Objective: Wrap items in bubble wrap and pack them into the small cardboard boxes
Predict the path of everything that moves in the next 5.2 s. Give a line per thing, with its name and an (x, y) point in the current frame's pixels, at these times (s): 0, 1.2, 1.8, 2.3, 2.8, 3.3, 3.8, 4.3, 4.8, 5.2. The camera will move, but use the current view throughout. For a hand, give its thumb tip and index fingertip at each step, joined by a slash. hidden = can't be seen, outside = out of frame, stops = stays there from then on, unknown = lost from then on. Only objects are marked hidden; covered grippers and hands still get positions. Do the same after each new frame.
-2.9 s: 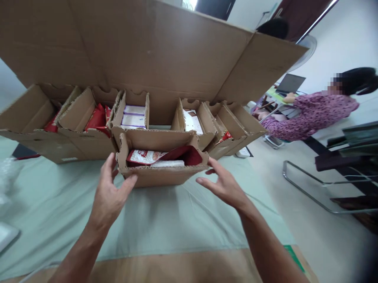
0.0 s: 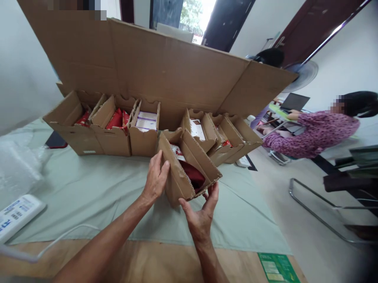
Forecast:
small cardboard box with dark red and white pouch: (186, 167) (173, 133) (173, 121) stops
small cardboard box with white and purple cartons: (145, 129) (145, 129) (145, 129) (153, 172) (166, 176) (154, 152) stops
clear bubble wrap sheet: hidden hidden hidden hidden hidden outside outside (124, 215) (152, 204) (163, 223)
left hand: (166, 160)/(162, 149) (164, 186)/(162, 171) (144, 219)/(152, 204) (112, 204)/(105, 187) (130, 192)/(131, 180) (129, 181)/(120, 162) (128, 236)/(138, 213) (115, 237)/(125, 234) (128, 215)/(131, 201) (124, 214)/(124, 187)
right hand: (181, 196)/(216, 180) (167, 157)/(171, 144) (148, 140)/(147, 129) (181, 195)/(177, 195) (182, 197)/(185, 192) (166, 187)/(166, 185) (40, 186)/(34, 177) (158, 189)/(164, 194) (174, 222)/(170, 214) (189, 210)/(187, 215)

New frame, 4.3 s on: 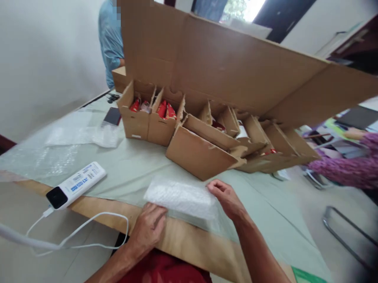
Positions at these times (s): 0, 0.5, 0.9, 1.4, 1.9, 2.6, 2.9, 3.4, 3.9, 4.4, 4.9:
clear bubble wrap sheet: (182, 200) (199, 196) (219, 216) (209, 220) (194, 215) (192, 212) (192, 212) (192, 212) (192, 212) (192, 209) (198, 202)
left hand: (163, 216)/(170, 216) (174, 201)/(175, 189) (173, 199)/(170, 176) (187, 198)/(185, 191) (184, 198)/(185, 182) (181, 156)/(172, 140) (181, 163)/(172, 145) (180, 203)/(182, 188) (183, 205)/(184, 190) (163, 242)/(176, 214) (172, 195)/(168, 201)
right hand: (207, 185)/(209, 191) (213, 218)/(208, 210) (239, 212)/(233, 216) (242, 207)/(238, 207) (195, 200)/(193, 183) (213, 176)/(218, 165) (216, 171)/(216, 162) (193, 203)/(193, 187) (197, 206)/(194, 192) (218, 241)/(207, 233) (217, 213)/(214, 208)

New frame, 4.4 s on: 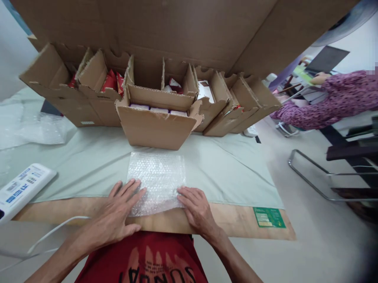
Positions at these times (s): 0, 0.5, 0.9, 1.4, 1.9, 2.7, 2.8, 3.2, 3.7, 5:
clear bubble wrap sheet: (156, 183) (160, 175) (163, 173) (163, 177) (165, 188) (172, 164) (186, 138) (167, 103) (160, 108) (160, 108)
left hand: (135, 219)/(145, 191) (135, 175)/(133, 182) (137, 170)/(133, 163) (141, 171)/(136, 170) (139, 172)/(134, 169) (135, 165)/(144, 157) (135, 149)/(142, 133) (135, 98)/(132, 112) (134, 110)/(136, 112) (132, 115)/(126, 102)
right hand: (186, 203)/(174, 200) (184, 180)/(183, 176) (184, 176)/(188, 166) (182, 178)/(184, 174) (195, 185)/(195, 184) (203, 174)/(194, 169) (216, 160)/(205, 150) (189, 103)/(185, 110) (183, 117)/(181, 122) (183, 124)/(188, 111)

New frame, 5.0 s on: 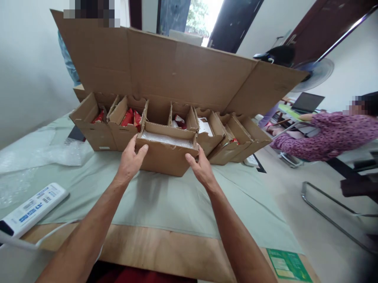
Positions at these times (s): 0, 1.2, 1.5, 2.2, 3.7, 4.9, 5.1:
small cardboard box with white and purple cartons: (167, 150) (151, 171) (144, 166) (150, 152) (158, 116) stops
small cardboard box with bright red snack bags: (127, 123) (127, 123) (127, 123) (127, 123) (129, 156) (168, 150) (168, 150)
clear bubble wrap sheet: (168, 141) (151, 163) (145, 160) (151, 147) (158, 116) stops
right hand: (186, 155)/(190, 143) (183, 180)/(187, 157) (172, 148)/(172, 135) (172, 151)/(166, 144) (149, 177)/(142, 176) (190, 182)/(188, 183) (166, 189)/(163, 193)

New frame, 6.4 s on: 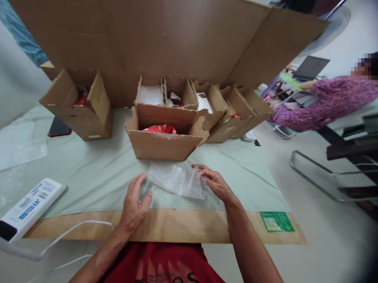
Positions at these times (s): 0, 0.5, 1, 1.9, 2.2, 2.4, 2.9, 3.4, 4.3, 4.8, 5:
clear bubble wrap sheet: (176, 180) (176, 177) (176, 199) (167, 189) (168, 189) (168, 190) (168, 190) (168, 187) (166, 183) (166, 192) (165, 205)
left hand: (148, 190)/(146, 175) (146, 191)/(151, 172) (139, 194)/(145, 190) (153, 185)/(156, 172) (159, 191)/(159, 175) (160, 190)/(159, 175) (159, 190)/(159, 175) (142, 190)/(151, 178) (142, 181)/(137, 173) (138, 181)/(135, 184) (145, 175)/(146, 176)
right hand: (199, 176)/(198, 181) (202, 176)/(193, 174) (194, 175)/(186, 168) (178, 181)/(171, 171) (183, 182)/(183, 169) (184, 180)/(182, 169) (204, 200)/(192, 190) (199, 197)/(193, 197) (191, 183)/(195, 172) (188, 196)/(188, 180) (178, 225)/(177, 197)

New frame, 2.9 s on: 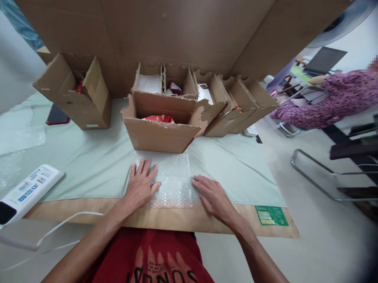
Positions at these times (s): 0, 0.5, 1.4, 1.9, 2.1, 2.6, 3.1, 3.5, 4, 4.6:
clear bubble wrap sheet: (164, 181) (164, 177) (163, 174) (162, 182) (160, 195) (157, 193) (153, 181) (153, 179) (150, 178) (158, 191)
left hand: (156, 180)/(156, 166) (138, 178)/(147, 168) (139, 171)/(134, 163) (134, 171)/(132, 173) (141, 165)/(143, 166) (148, 232)/(156, 198) (147, 191)/(147, 180) (146, 202)/(152, 194) (142, 181)/(142, 175) (156, 193)/(160, 187)
right hand: (200, 191)/(189, 182) (194, 187)/(188, 188) (188, 174)/(193, 164) (183, 186)/(185, 172) (172, 213)/(172, 188) (170, 210)/(164, 209) (166, 205)/(157, 194) (163, 196)/(154, 192) (159, 189)/(153, 184) (162, 196)/(164, 169)

